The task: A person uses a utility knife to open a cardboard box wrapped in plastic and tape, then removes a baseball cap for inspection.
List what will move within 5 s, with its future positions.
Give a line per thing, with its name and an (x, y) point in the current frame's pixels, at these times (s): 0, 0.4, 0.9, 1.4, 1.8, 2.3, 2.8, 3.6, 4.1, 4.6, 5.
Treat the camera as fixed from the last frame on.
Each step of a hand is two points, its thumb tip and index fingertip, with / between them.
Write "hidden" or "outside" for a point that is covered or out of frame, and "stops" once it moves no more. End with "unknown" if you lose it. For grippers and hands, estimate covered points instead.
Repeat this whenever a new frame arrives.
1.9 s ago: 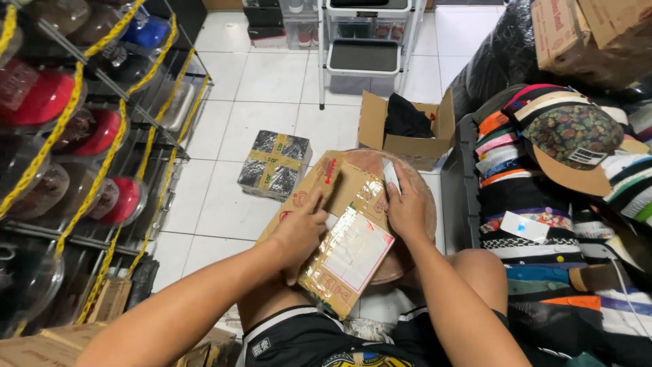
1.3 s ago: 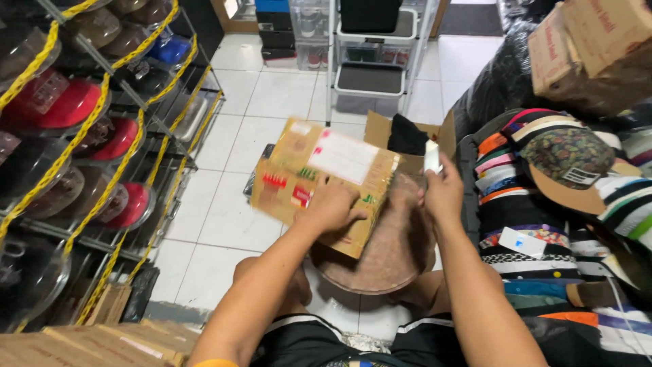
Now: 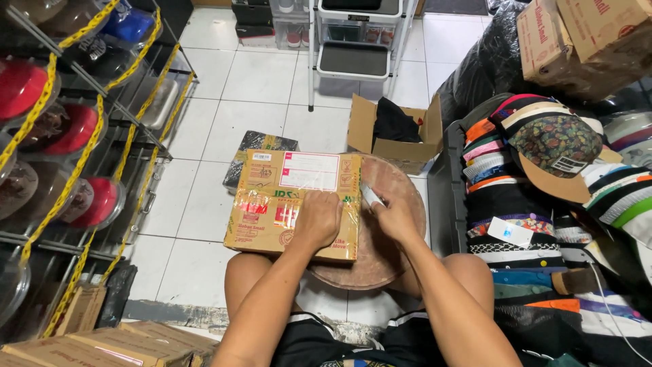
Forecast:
taped brown cardboard box with white shipping label: (295, 204) (292, 206) (291, 207) (290, 207) (296, 213) (275, 240) (299, 199) (309, 196) (315, 195) (317, 200) (317, 194)
silver-white utility knife: (372, 199) (373, 217) (372, 209) (364, 210) (371, 206) (342, 189) (442, 126) (427, 215) (424, 219) (431, 218) (438, 215)
white baseball cap with blue brim: hidden hidden hidden hidden (280, 225) (280, 225) (280, 225) (280, 225) (317, 194) (321, 185) (321, 182)
left hand: (342, 204)/(334, 209) (341, 203)/(333, 209) (341, 204)/(333, 210) (343, 210)/(335, 215) (346, 259)/(334, 259) (306, 318)/(298, 320) (245, 274)/(239, 280) (302, 215)/(298, 239) (312, 207)/(306, 206) (307, 190)/(307, 172) (311, 190)/(319, 178)
right hand: (369, 204)/(370, 192) (370, 223)/(369, 214) (375, 216)/(372, 203) (372, 217)/(362, 205) (376, 216)/(373, 207) (346, 208)/(355, 185) (416, 167)/(426, 162) (412, 220)/(417, 214) (408, 222)/(416, 216) (412, 225)/(421, 218) (416, 225)/(423, 220)

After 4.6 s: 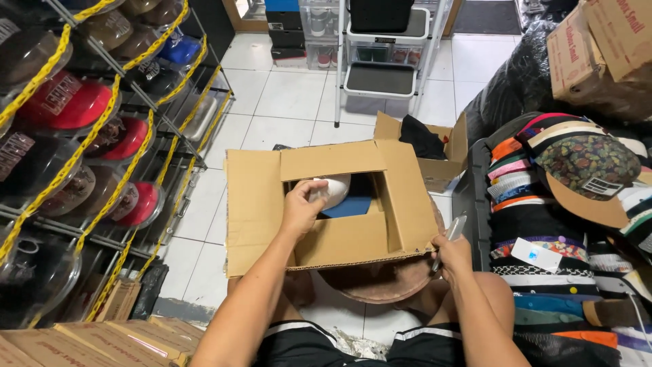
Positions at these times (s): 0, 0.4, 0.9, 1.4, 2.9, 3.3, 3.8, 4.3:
taped brown cardboard box with white shipping label: (334, 209) (334, 202) (334, 245) (311, 235) stops
silver-white utility knife: (452, 236) (458, 232) (471, 229) (430, 235) hidden hidden hidden hidden
white baseball cap with blue brim: (336, 194) (335, 190) (337, 189) (282, 173) (373, 192) (370, 186) (355, 186) (398, 192)
left hand: (327, 201)/(327, 183) (330, 200)/(338, 189) (310, 164)/(313, 141) (244, 150)/(236, 126) (296, 136)/(319, 127) (326, 166)/(350, 164) (326, 166)/(349, 159) (333, 169)/(350, 135)
right hand: (432, 241)/(441, 235) (435, 241)/(442, 236) (443, 233)/(450, 222) (441, 214)/(421, 221) (403, 230)/(406, 196) (393, 219)/(403, 188) (401, 242)/(384, 208) (436, 208)/(439, 195)

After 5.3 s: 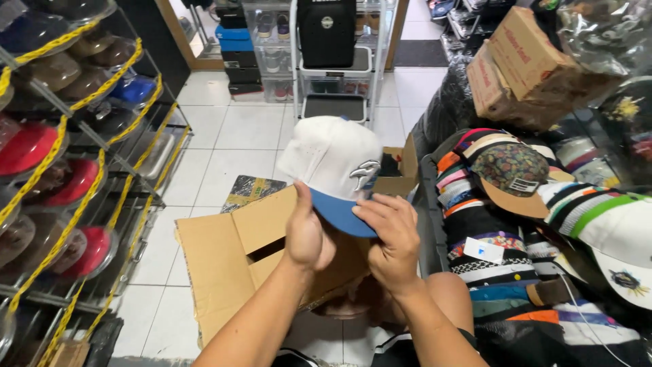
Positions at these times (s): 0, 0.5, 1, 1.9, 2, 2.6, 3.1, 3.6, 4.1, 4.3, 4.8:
taped brown cardboard box with white shipping label: (273, 255) (273, 255) (273, 255) (273, 255) (273, 255) (280, 241) (271, 244) (286, 247) (279, 247) (284, 246) (298, 239)
white baseball cap with blue brim: (336, 171) (369, 192) (404, 186) (525, 181) (523, 183) (516, 186) (515, 179) stops
left hand: (306, 185)/(343, 166) (323, 180)/(360, 167) (360, 176)/(386, 171) (408, 257)/(409, 235) (390, 273)/(395, 249) (344, 315)/(341, 267) (314, 320)/(324, 273) (305, 301)/(330, 268) (251, 268)/(225, 232) (241, 254)/(215, 225) (311, 258)/(296, 236)
right hand: (379, 226)/(355, 210) (406, 225)/(428, 222) (440, 224)/(446, 202) (568, 207)/(548, 197) (544, 206)/(539, 202) (519, 222)/(519, 226) (533, 218)/(559, 219) (492, 199)/(509, 195) (330, 267)/(329, 238) stops

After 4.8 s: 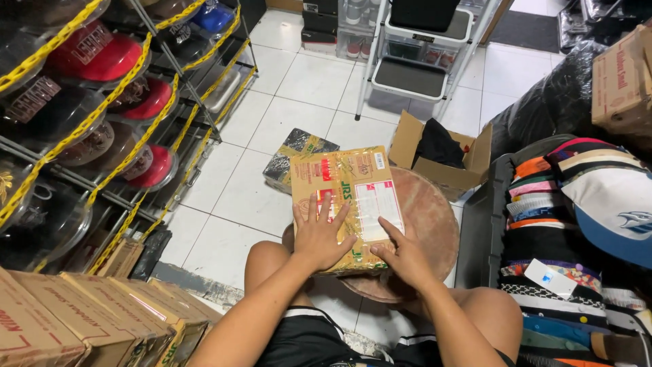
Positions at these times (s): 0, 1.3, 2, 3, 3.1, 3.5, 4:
taped brown cardboard box with white shipping label: (344, 209) (269, 143) (196, 242) (204, 241) stops
black plastic-wrapped parcel with crossed tape: (293, 156) (293, 156) (293, 156) (299, 155) (299, 155) (288, 170) (283, 166)
left hand: (358, 235)/(346, 207) (256, 186)/(213, 158) (212, 254)/(174, 255) (309, 189)/(302, 173) (314, 190)/(303, 172) (306, 198)/(296, 196) (299, 181)/(289, 171)
right hand: (370, 248)/(378, 218) (288, 187)/(301, 163) (260, 221)/(265, 201) (382, 181)/(399, 164) (381, 180)/(398, 163) (382, 181)/(399, 162) (377, 178)/(396, 162)

